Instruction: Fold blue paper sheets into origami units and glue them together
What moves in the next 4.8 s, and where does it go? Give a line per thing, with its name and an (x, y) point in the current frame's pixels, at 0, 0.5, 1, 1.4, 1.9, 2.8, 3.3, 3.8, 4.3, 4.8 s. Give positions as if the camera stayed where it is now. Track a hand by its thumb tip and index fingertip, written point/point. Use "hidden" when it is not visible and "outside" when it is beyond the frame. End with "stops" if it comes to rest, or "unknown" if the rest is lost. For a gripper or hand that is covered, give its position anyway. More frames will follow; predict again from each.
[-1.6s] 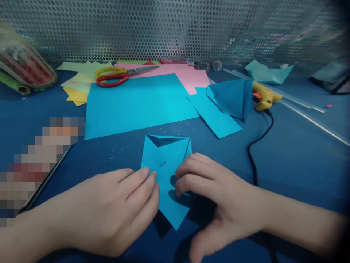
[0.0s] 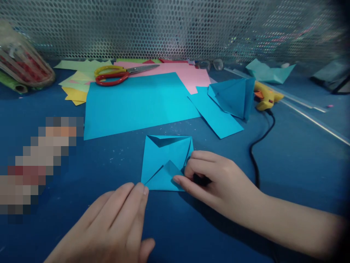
partly folded blue origami paper: (166, 163) (167, 163) (167, 163) (167, 163) (167, 163) (167, 163) (167, 163) (178, 164) (190, 182) (178, 184)
right hand: (175, 175)/(193, 188) (176, 174)/(194, 185) (175, 173)/(178, 171) (170, 189)/(177, 170) (168, 187)/(178, 169) (169, 185)/(179, 170) (187, 188)/(185, 178) (192, 161)/(187, 160) (192, 150)/(179, 136) (197, 170)/(175, 147)

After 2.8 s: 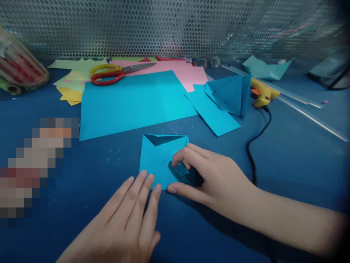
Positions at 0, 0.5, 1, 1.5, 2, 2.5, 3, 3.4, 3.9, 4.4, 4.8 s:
partly folded blue origami paper: (164, 162) (164, 162) (175, 163) (187, 181) (175, 183) (175, 186) (172, 206) (171, 200) (173, 210) stops
left hand: (163, 225)/(159, 189) (150, 218)/(144, 188) (170, 247)/(167, 193) (171, 244)/(166, 189) (172, 254)/(175, 206) (152, 232)/(162, 213) (150, 219)/(153, 213) (174, 249)/(184, 197) (164, 235)/(164, 187) (165, 235)/(164, 181) (167, 231)/(164, 179)
right hand: (166, 184)/(176, 169) (184, 187)/(182, 177) (189, 160)/(183, 159) (188, 149)/(175, 135) (193, 169)/(172, 146) (176, 175)/(166, 154) (182, 175)/(168, 168) (188, 167)/(170, 154) (188, 170)/(164, 160) (190, 169)/(167, 164) (191, 176)/(165, 171)

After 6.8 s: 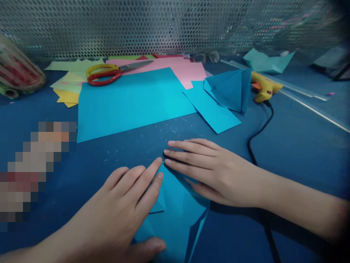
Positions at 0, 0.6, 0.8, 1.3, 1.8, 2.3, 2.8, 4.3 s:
left hand: (163, 234)/(163, 177) (167, 233)/(164, 175) (166, 233)/(162, 179) (166, 229)/(162, 178) (164, 231)/(164, 177) (164, 224)/(169, 175) (156, 225)/(168, 167) (168, 232)/(164, 173)
right hand: (186, 176)/(163, 164) (193, 176)/(168, 167) (193, 174)/(167, 166) (192, 176)/(167, 166) (192, 176)/(167, 166) (191, 177)/(167, 167) (199, 175)/(179, 173) (186, 196)/(189, 193)

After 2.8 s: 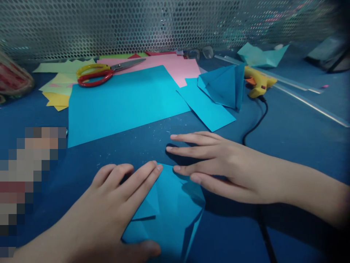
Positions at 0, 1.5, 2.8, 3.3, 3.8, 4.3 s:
partly folded blue origami paper: (164, 215) (164, 217) (162, 217) (162, 217) (164, 218) (159, 223)
left hand: (151, 229)/(162, 170) (161, 239)/(158, 176) (156, 239)/(160, 172) (152, 238)/(157, 171) (160, 239)/(159, 182) outside/(160, 174)
right hand: (191, 178)/(172, 175) (179, 200)/(182, 197) (177, 176)/(165, 183) (178, 187)/(164, 198) (174, 213)/(162, 211) (202, 259)/(166, 225)

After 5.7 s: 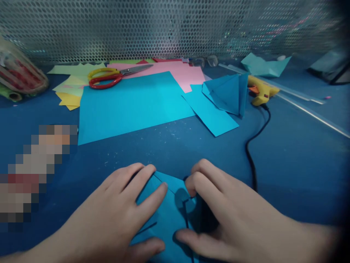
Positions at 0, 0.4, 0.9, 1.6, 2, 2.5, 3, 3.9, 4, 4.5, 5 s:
partly folded blue origami paper: (166, 218) (165, 218) (162, 216) (181, 183) (177, 177) (164, 169) (164, 170) (163, 170) (163, 170) stops
left hand: (166, 237)/(167, 186) (154, 227)/(163, 184) (149, 227)/(158, 185) (134, 186)/(154, 189) (145, 202)/(151, 202) (144, 213)/(157, 205) (141, 213)/(159, 204) (136, 224)/(150, 211) (139, 225)/(149, 215) (155, 226)/(172, 204) (156, 218)/(166, 206)
right hand: (181, 222)/(191, 204) (182, 235)/(195, 223) (189, 225)/(193, 233) (193, 162)/(185, 144) (177, 217)/(186, 202) (193, 179)/(189, 184) (194, 181)/(189, 184) (183, 199)/(188, 200) (182, 191)/(192, 196) (186, 184)/(196, 199) (185, 183)/(196, 197)

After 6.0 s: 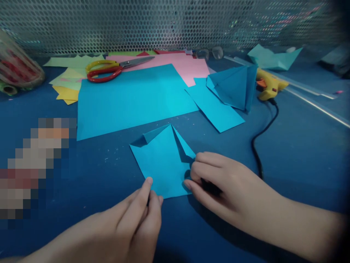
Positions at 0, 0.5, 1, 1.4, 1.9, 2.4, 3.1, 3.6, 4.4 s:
left hand: (146, 231)/(165, 205) (149, 231)/(164, 205) (160, 232)/(170, 205) (147, 238)/(163, 208) (147, 233)/(163, 211) (153, 230)/(165, 206) (151, 229)/(163, 206) (133, 205)/(152, 196) (141, 218)/(160, 207)
right hand: (188, 176)/(201, 194) (188, 177)/(201, 194) (194, 175)/(213, 195) (187, 202)/(170, 202) (186, 199)/(174, 198) (188, 200)/(183, 201) (218, 202)/(217, 208) (194, 204)/(184, 189) (183, 173)/(177, 172)

